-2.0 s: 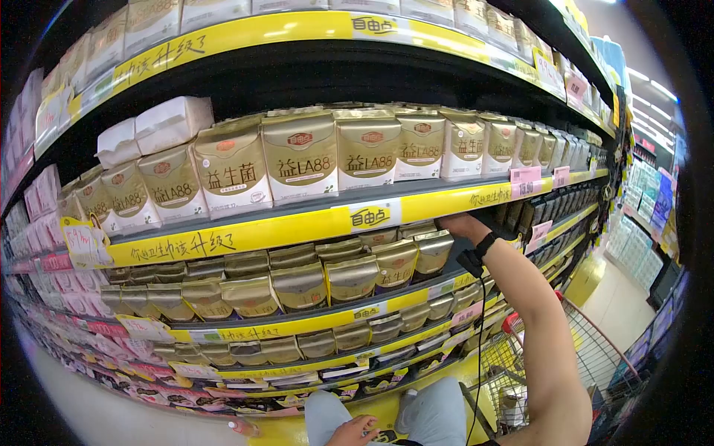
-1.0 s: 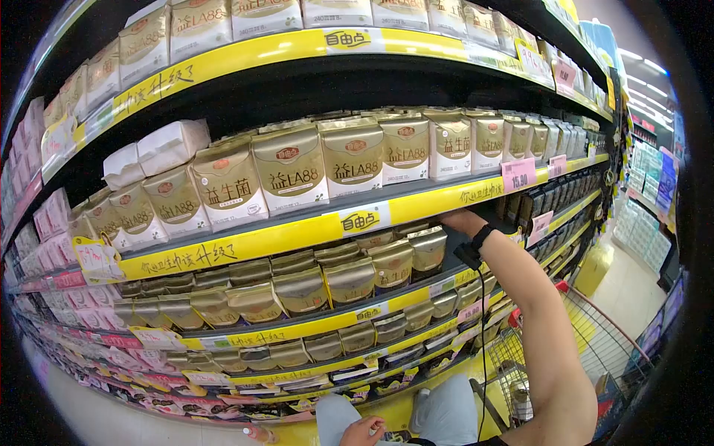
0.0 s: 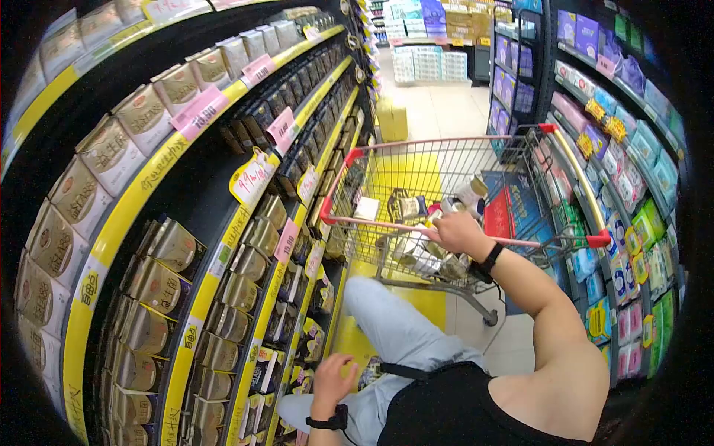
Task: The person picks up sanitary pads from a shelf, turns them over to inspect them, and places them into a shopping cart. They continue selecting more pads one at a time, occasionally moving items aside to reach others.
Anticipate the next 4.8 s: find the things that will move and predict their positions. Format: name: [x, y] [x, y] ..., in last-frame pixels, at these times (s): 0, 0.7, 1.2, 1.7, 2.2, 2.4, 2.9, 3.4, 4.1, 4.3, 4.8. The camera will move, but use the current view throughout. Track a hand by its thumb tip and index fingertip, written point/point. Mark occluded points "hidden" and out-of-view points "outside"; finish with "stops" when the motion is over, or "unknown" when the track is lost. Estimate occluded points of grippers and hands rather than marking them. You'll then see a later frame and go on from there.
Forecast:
red-rimmed wire shopping cart: [452, 201] [442, 174] [414, 163] [395, 178] [409, 180] [412, 176] [420, 164] [436, 165] [428, 170] stops
small purple plastic stool: hidden hidden [378, 352] [387, 348] [395, 329] [391, 322] [387, 314] [387, 314] [387, 314] hidden hidden
left hand: [355, 364]/[350, 358] [384, 331]/[380, 325] [391, 356]/[391, 352] [401, 359]/[407, 345] [401, 329]/[412, 315] [398, 306]/[405, 297] [377, 292]/[370, 286] [382, 327]/[377, 323] [374, 303]/[370, 301] [366, 298]/[361, 295] [358, 288]/[356, 288]
right hand: [426, 236]/[447, 232] [415, 205]/[431, 207] [405, 179]/[419, 182] [409, 177]/[425, 176] [418, 181]/[432, 175] [423, 182]/[437, 177] [432, 179]/[444, 182] [442, 178]/[452, 179] [412, 161]/[419, 165] [400, 166]/[405, 173] [416, 183]/[413, 183]

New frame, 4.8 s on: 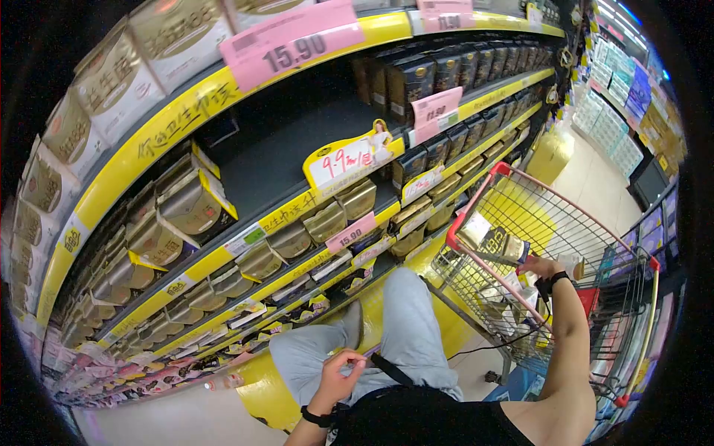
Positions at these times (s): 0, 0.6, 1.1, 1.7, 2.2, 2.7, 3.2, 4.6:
gold and navy sanitary pad pack: hidden hidden [530, 258] [336, 322] [358, 328] [340, 328] [342, 332] [395, 287]
left hand: [364, 361]/[362, 359] [381, 366]/[379, 363] [356, 372]/[353, 367] [341, 357]/[315, 320] [342, 368]/[329, 333] [318, 343]/[313, 320] [338, 348]/[308, 321] [402, 302]/[393, 262]
right hand: [521, 274]/[519, 266] [522, 309]/[533, 306] [539, 250]/[533, 250] [348, 328]/[345, 301] [365, 339]/[352, 326] [353, 315]/[344, 308] [358, 317]/[352, 305] [410, 291]/[408, 270]

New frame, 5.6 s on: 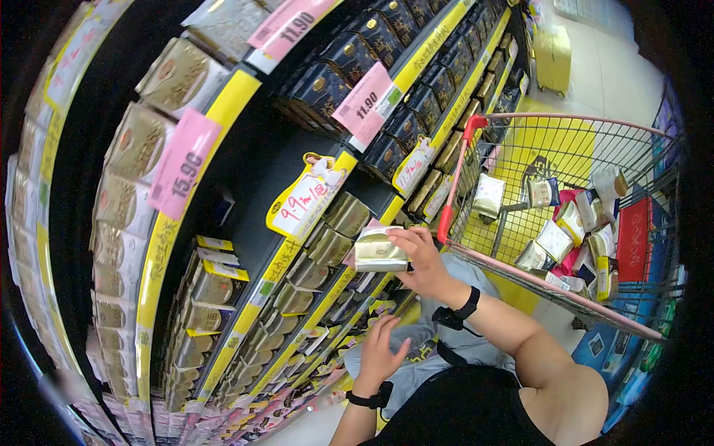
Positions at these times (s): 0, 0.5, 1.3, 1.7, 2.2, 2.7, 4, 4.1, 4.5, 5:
gold and navy sanitary pad pack: [382, 250] [372, 259] [365, 235] [360, 212] [339, 204] hidden hidden hidden hidden hidden
left hand: [409, 340]/[398, 319] [397, 354]/[388, 340] [396, 377]/[390, 370] [399, 373]/[395, 366] [412, 370]/[409, 362] [402, 360]/[400, 354] [388, 365]/[387, 360] [385, 369]/[383, 364] [385, 368]/[383, 363] [401, 379]/[399, 373]
right hand: [394, 270]/[393, 239] [392, 266]/[370, 238] [376, 238]/[351, 217] [361, 216]/[345, 193] [344, 208]/[324, 186] [320, 199]/[305, 179] [309, 188]/[301, 174] [307, 188]/[301, 173] [309, 188]/[305, 174] [349, 211]/[349, 195]

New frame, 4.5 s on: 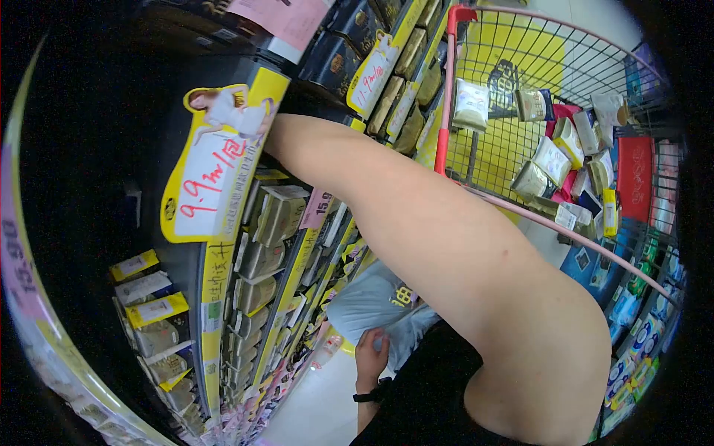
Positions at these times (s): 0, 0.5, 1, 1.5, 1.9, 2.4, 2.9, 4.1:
gold and navy sanitary pad pack: [587, 132] [587, 132] [587, 132] [587, 132] [587, 132] [570, 168] [477, 291] [367, 353]
left hand: [387, 337]/[382, 332] [409, 346]/[405, 340] [422, 347]/[420, 341] [410, 337]/[404, 331] [396, 344]/[390, 339] [393, 342]/[386, 337] [392, 357]/[387, 342] [371, 379]/[349, 356]
right hand: [229, 136]/[219, 119] [290, 156]/[284, 132] [504, 159]/[452, 158] [594, 138]/[593, 139] [588, 149]/[592, 143] [583, 119]/[587, 104] [527, 316]/[500, 261] [396, 334]/[370, 309]

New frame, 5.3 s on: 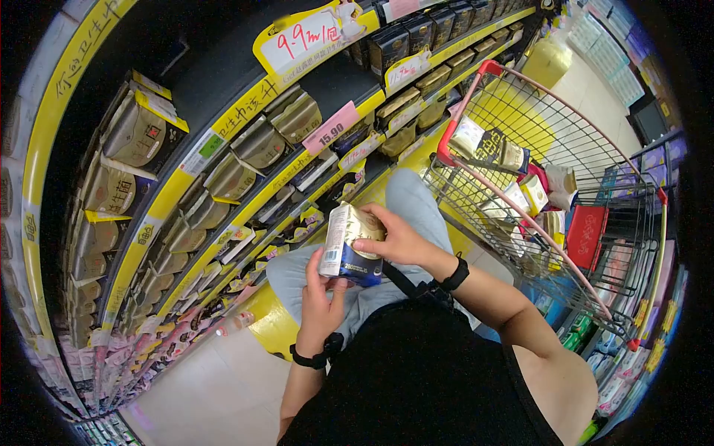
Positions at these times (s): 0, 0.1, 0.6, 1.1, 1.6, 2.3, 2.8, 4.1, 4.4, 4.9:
gold and navy sanitary pad pack: [354, 244] [354, 242] [363, 215] [370, 75] [311, 62] hidden hidden hidden hidden hidden
gold and black pad pack with yellow side: hidden hidden hidden [503, 206] [503, 206] [503, 206] hidden hidden [508, 162] [428, 208]
left hand: [349, 277]/[322, 249] [350, 279]/[325, 248] [350, 288]/[346, 263] [360, 288]/[361, 278] [363, 288]/[364, 279] [377, 282]/[378, 271] [394, 302]/[395, 291] [390, 290]/[387, 280] [389, 296]/[386, 287] [385, 294]/[382, 283]
right hand: [356, 247]/[356, 215] [357, 245]/[359, 208] [368, 226]/[372, 171] [353, 92]/[370, 60] [313, 73]/[311, 65] [307, 73]/[302, 67] [347, 165]/[354, 171] [506, 223]/[499, 204] [515, 164]/[514, 150] [449, 179]/[428, 148]

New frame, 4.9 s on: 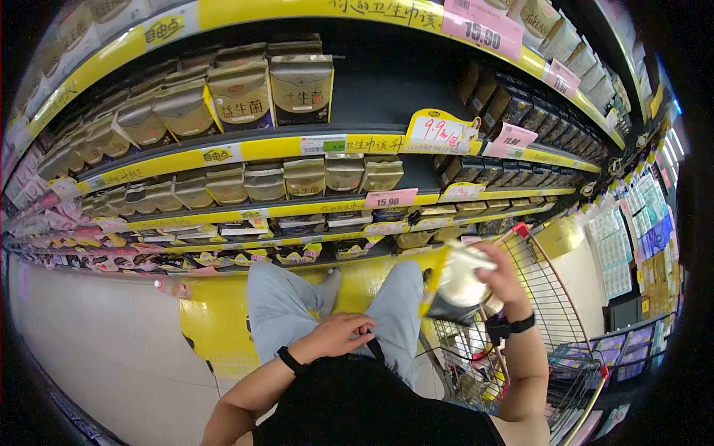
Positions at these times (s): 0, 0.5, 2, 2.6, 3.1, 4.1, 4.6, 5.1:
gold and black pad pack with yellow side: [457, 283] [351, 281] [417, 86] [363, 94] [362, 95] [352, 88] stops
gold pad pack with white side: [481, 332] [481, 332] [481, 332] [481, 332] [481, 332] [481, 332] [506, 310] [541, 273]
left hand: [370, 338]/[371, 329] [347, 316]/[341, 292] [345, 294]/[343, 276] [322, 293]/[326, 288] [321, 294]/[325, 304] [368, 301]/[362, 308] [344, 301]/[341, 308] [353, 308]/[351, 312]
right hand: [475, 273]/[470, 249] [364, 272]/[360, 257] [441, 97]/[450, 67] [381, 93]/[381, 66] [381, 94]/[392, 58] [491, 329]/[497, 334] [463, 345]/[475, 343] [539, 265]/[523, 257]

